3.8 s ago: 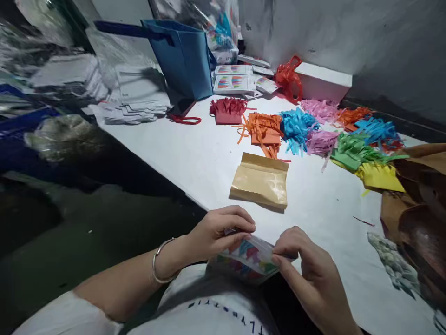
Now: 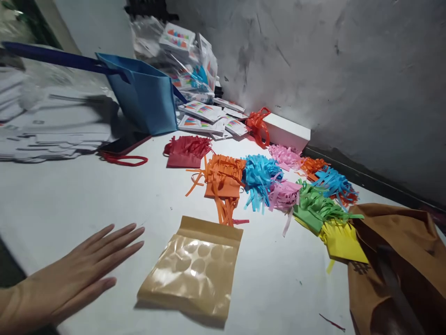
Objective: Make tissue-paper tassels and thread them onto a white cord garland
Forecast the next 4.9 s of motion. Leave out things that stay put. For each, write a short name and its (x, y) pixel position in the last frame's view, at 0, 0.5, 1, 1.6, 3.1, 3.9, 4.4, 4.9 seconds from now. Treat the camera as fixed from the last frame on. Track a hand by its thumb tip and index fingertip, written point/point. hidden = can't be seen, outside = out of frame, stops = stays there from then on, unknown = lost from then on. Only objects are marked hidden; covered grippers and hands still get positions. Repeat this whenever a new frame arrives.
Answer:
folded stack of yellow fringed tissue: (342, 240) (342, 240) (342, 240) (342, 240) outside outside outside outside

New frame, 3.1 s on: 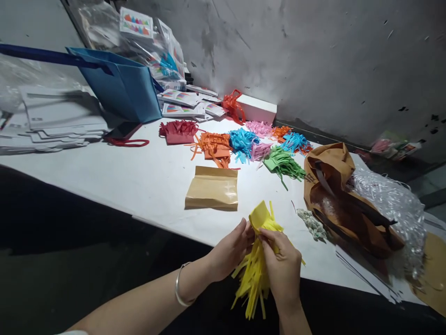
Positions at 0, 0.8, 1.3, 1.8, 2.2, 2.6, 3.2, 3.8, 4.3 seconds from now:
left hand: (248, 218)/(270, 223) (247, 224)/(259, 229) (246, 221)/(259, 226) (254, 233)/(257, 230) (251, 235)/(255, 240) (250, 235)/(258, 236) (255, 233)/(259, 242) (253, 240)/(256, 247) (250, 255)/(262, 241)
right hand: (263, 236)/(258, 230) (261, 231)/(261, 226) (248, 245)/(247, 233) (265, 231)/(262, 234) (248, 241)/(262, 221) (258, 247)/(264, 234) (261, 244)/(262, 234) (259, 244)/(267, 223) (257, 244)/(263, 219)

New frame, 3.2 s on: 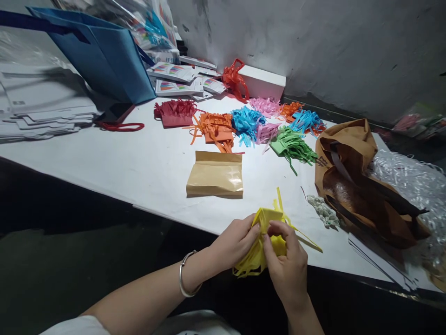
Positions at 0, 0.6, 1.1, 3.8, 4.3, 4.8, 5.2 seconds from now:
brown glossy sticker sheet: (215, 174) (215, 174) (215, 174) (187, 178) (146, 155) stops
folded stack of yellow fringed tissue: (265, 237) (266, 241) (266, 238) (310, 148) stops
yellow fringed tissue sheet: hidden hidden hidden hidden (258, 169) (244, 193) (252, 194)
left hand: (262, 223)/(267, 232) (260, 231)/(264, 237) (256, 244)/(269, 230) (230, 197)/(242, 182) (200, 176)/(207, 155) (223, 194)/(232, 195) (225, 184)/(236, 185)
right hand: (269, 236)/(270, 226) (267, 237)/(276, 215) (264, 236)/(272, 210) unknown

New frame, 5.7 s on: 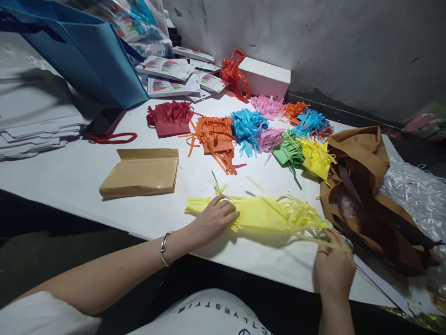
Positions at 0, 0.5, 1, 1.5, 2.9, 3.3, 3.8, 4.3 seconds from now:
yellow fringed tissue sheet: (259, 215) (257, 218) (247, 209) (248, 211) (249, 217) (248, 220) (249, 222) (248, 226)
left hand: (230, 215)/(239, 215) (223, 216)/(235, 216) (238, 247)/(249, 223) (238, 227)/(243, 227) (240, 229)/(243, 231) (240, 228)/(243, 228) (240, 232)/(245, 231) (235, 222)/(234, 227)
right hand: (326, 246)/(322, 231) (315, 264)/(307, 248) (249, 232)/(250, 215) (259, 235)/(254, 227) (257, 232)/(252, 231) (258, 233)/(253, 229) (260, 235)/(252, 230) (259, 222)/(259, 234)

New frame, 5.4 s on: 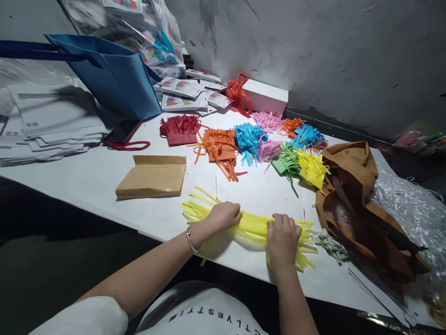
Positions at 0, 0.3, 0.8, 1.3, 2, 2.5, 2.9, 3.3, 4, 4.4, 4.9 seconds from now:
yellow fringed tissue sheet: (252, 230) (246, 230) (248, 232) (247, 235) (245, 234) (234, 232) (240, 241) (242, 241) (238, 241) (237, 241) (242, 242)
left hand: (238, 214)/(235, 218) (231, 210)/(232, 211) (241, 230)/(245, 232) (235, 221)/(232, 227) (237, 224)/(240, 215) (209, 221)/(218, 206) (235, 228)/(238, 229) (231, 232)/(234, 233) (231, 226)/(231, 226) (235, 228)/(233, 233) (234, 227)/(231, 232)
right hand: (268, 221)/(267, 221) (254, 230)/(250, 234) (255, 234)/(250, 235) (263, 229)/(261, 233) (255, 225)/(253, 234) (262, 228)/(257, 235) (250, 233)/(250, 235) (261, 237)/(254, 238) (247, 232)/(245, 237) (244, 234)/(242, 240) (257, 235)/(255, 239)

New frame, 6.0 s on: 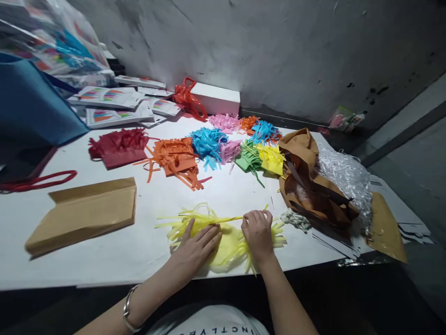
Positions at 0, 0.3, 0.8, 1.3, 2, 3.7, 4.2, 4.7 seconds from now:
yellow fringed tissue sheet: (226, 247) (233, 247) (229, 239) (227, 220) (215, 223) stops
rolled yellow tissue tassel: (233, 220) (241, 218) (236, 188) (350, 205) (270, 276) (301, 287) stops
left hand: (212, 244)/(222, 237) (222, 250)/(232, 243) (221, 265)/(230, 259) (205, 218)/(211, 218) (283, 251)/(273, 257) unknown
right hand: (246, 218)/(243, 221) (256, 216)/(252, 218) (248, 173)/(245, 175) (389, 209)/(391, 197) (281, 254)/(278, 246) (313, 274)/(303, 277) (309, 272)/(299, 275) (307, 271)/(297, 272)

